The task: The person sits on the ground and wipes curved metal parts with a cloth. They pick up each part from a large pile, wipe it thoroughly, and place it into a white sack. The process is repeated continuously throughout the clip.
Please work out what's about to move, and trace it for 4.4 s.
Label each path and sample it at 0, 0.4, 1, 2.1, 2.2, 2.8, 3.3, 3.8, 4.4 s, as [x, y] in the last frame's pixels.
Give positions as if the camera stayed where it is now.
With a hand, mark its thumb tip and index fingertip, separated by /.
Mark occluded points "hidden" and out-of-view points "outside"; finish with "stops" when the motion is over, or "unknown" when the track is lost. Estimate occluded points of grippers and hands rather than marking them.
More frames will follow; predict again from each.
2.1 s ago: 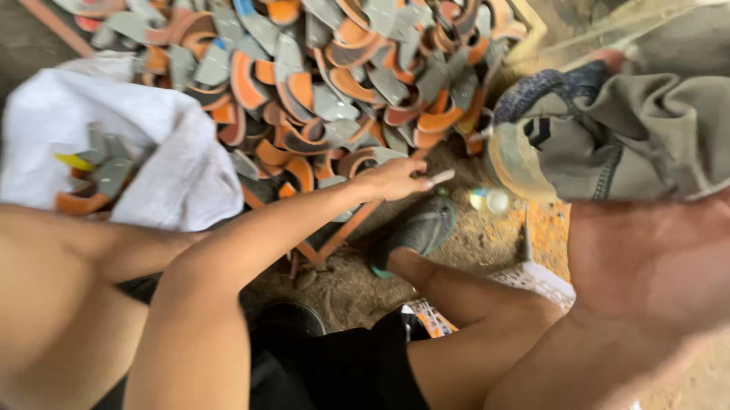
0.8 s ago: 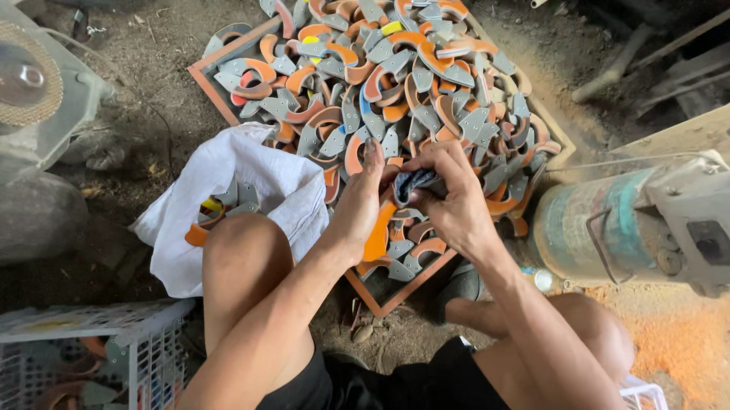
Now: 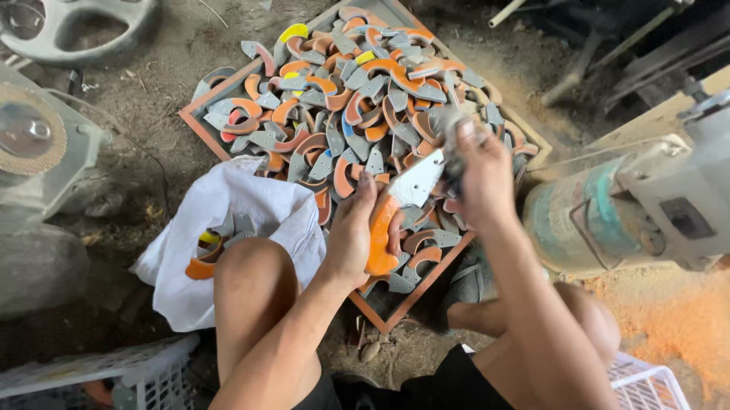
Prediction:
grey and dark blue wiping cloth: [454, 154] [433, 154] [451, 178] [450, 210] [447, 209] [478, 191] [379, 229] [400, 199] [417, 232]
curved orange and grey metal part: [396, 207] [406, 205] [423, 214] [411, 220] [405, 225] [395, 200] [394, 181] [399, 224] [365, 176]
left hand: [365, 180]/[401, 208] [372, 180]/[399, 207] [397, 196]/[413, 223] [380, 186]/[419, 213] [386, 185]/[420, 218] [370, 179]/[390, 183] [377, 186]/[384, 189] [375, 190]/[382, 195] [338, 168]/[355, 176]
right hand: [456, 134]/[444, 143] [428, 153]/[425, 144] [464, 148]/[440, 159] [434, 211]/[446, 153] [423, 215]/[437, 164] [497, 148]/[483, 149] [386, 202]/[397, 183] [388, 212]/[397, 197] [422, 217]/[420, 216]

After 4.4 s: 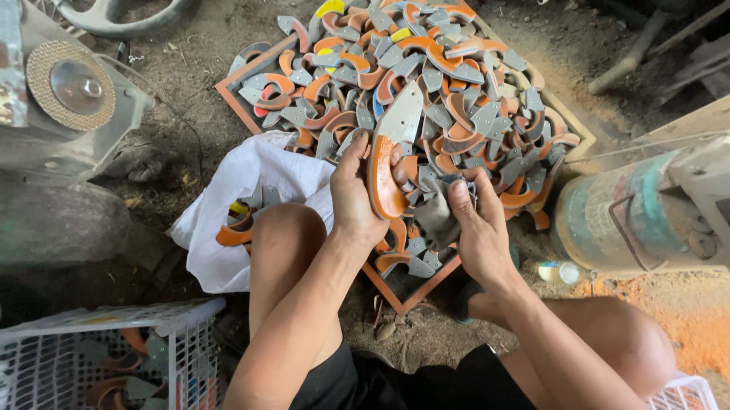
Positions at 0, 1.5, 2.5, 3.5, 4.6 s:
grey and dark blue wiping cloth: [440, 207] [431, 187] [439, 182] [513, 149] [515, 142]
curved orange and grey metal part: [390, 146] [396, 139] [406, 182] [422, 203] [430, 208]
left hand: [363, 136]/[379, 145] [367, 132]/[395, 125] [378, 143]/[415, 165] [401, 164]/[439, 198] [406, 172]/[439, 195]
right hand: [446, 191]/[444, 191] [416, 176]/[428, 170] [420, 183]/[435, 162] [515, 114]/[498, 110] [536, 104]/[514, 111]

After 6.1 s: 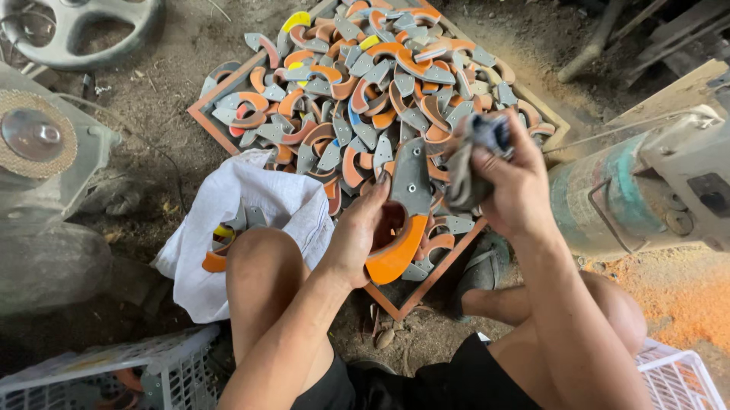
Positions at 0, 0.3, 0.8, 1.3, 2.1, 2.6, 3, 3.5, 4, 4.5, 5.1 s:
grey and dark blue wiping cloth: [477, 157] [409, 202] [414, 176] [422, 179] [422, 155] [428, 155] [460, 188] [426, 223] [389, 226] [416, 220] [395, 218]
curved orange and grey metal part: [408, 216] [391, 248] [399, 248] [408, 250] [414, 237] [415, 234] [405, 227] [332, 175] [355, 162] [316, 159] [346, 173]
left hand: [378, 181]/[418, 202] [383, 193]/[407, 204] [391, 190]/[415, 217] [388, 193]/[416, 219] [393, 192]/[424, 221] [402, 191]/[428, 224] [364, 152]/[405, 179] [282, 136]/[314, 133] [324, 152]/[354, 161] [277, 137]/[321, 133] [316, 150]/[344, 162]
right hand: [465, 151]/[469, 122] [424, 219]/[400, 155] [416, 173]/[410, 158] [413, 175]/[410, 164] [411, 159]/[408, 144] [424, 148]/[418, 154] [455, 183]/[453, 158] [416, 209]/[407, 201] [381, 214]/[384, 204] [411, 193]/[403, 189] [377, 206]/[385, 199]

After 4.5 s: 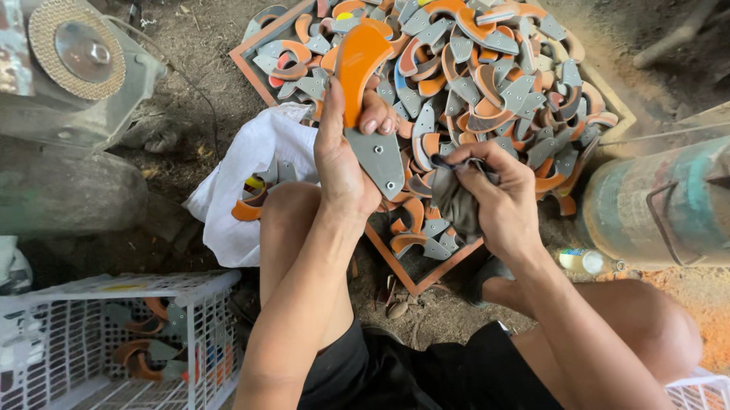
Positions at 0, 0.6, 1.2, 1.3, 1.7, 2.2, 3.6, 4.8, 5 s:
grey and dark blue wiping cloth: [459, 196] [436, 191] [426, 210] [427, 211] [446, 176] [446, 188] [428, 216] [433, 218] [435, 222]
curved orange and grey metal part: [365, 114] [395, 134] [388, 115] [390, 116] [425, 132] [425, 127] [404, 128] [412, 134] [408, 136]
left hand: [328, 84]/[374, 86] [368, 103]/[393, 122] [351, 90]/[392, 97] [359, 90]/[395, 105] [398, 117]/[418, 139] [401, 122]/[417, 143] [374, 107]/[407, 123] [385, 120]/[416, 130] [379, 121]/[408, 122]
right hand: [459, 167]/[450, 161] [418, 176]/[428, 170] [410, 197]/[421, 191] [415, 194]/[423, 190] [434, 158]/[448, 154] [432, 177]/[442, 168] [424, 187]/[422, 187] [429, 178]/[428, 194] [427, 196]/[425, 193]

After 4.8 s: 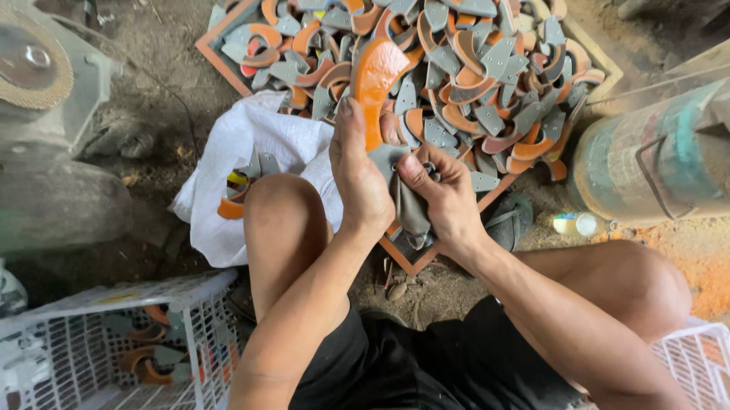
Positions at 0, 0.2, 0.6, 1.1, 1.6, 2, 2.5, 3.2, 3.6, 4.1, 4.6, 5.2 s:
grey and dark blue wiping cloth: [413, 203] [417, 206] [432, 192] [401, 154] [472, 114] [419, 152] [570, 67] [430, 93] [459, 62] [449, 103] [443, 132] [453, 116]
curved orange and grey metal part: [379, 116] [376, 119] [380, 128] [367, 118] [376, 141] [368, 116] [397, 112] [413, 162] [425, 131] [411, 128] [172, 136] hidden
left hand: [346, 103]/[384, 110] [342, 105]/[375, 103] [348, 93]/[377, 94] [350, 95]/[367, 88] [328, 102]/[357, 91] [322, 83]/[357, 70] [381, 119]/[404, 130] [400, 138]/[427, 139] [382, 120]/[424, 148] [395, 125]/[428, 144] [184, 165]/[189, 151] [243, 142]/[240, 135]
right hand: [405, 161]/[407, 178] [405, 180]/[404, 176] [422, 146]/[414, 174] [402, 164]/[407, 115] [485, 90]/[477, 86] [426, 131]/[410, 120] [593, 29]/[559, 34] [438, 98]/[437, 76] [495, 70]/[482, 61] [466, 85]/[453, 82] [440, 103]/[440, 102] [468, 90]/[453, 84]

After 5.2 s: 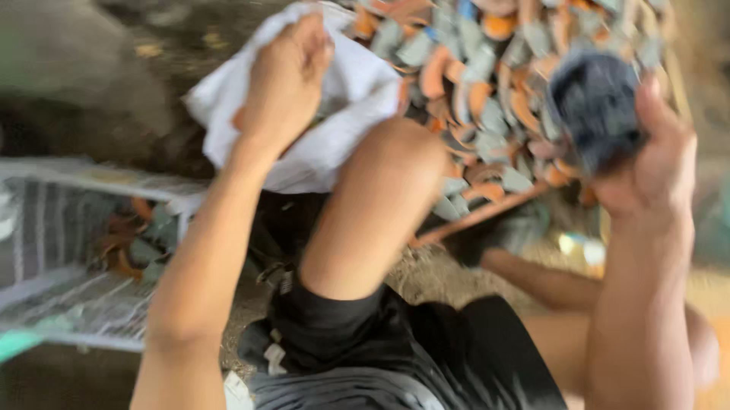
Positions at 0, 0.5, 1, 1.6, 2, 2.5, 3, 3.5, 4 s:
grey and dark blue wiping cloth: [595, 108] [728, 98] [679, 117] [643, 135] [682, 144] outside outside [551, 136] [524, 145]
curved orange and grey metal part: hidden [438, 180] [498, 115] [542, 183] [554, 170] [592, 163] [572, 122] [554, 61] [518, 42]
left hand: [326, 58]/[326, 48] [447, 191]/[452, 186] [491, 99]/[497, 108] [584, 86]/[582, 62] [569, 69]/[615, 133] [569, 108]/[604, 160] [568, 98]/[567, 104] [541, 57]/[571, 79] [479, 16]/[539, 39]
right hand: [636, 83]/[614, 69] outside [717, 102]/[720, 101] [698, 74]/[718, 34] outside outside outside [540, 145]/[565, 127] [519, 174]/[546, 133]

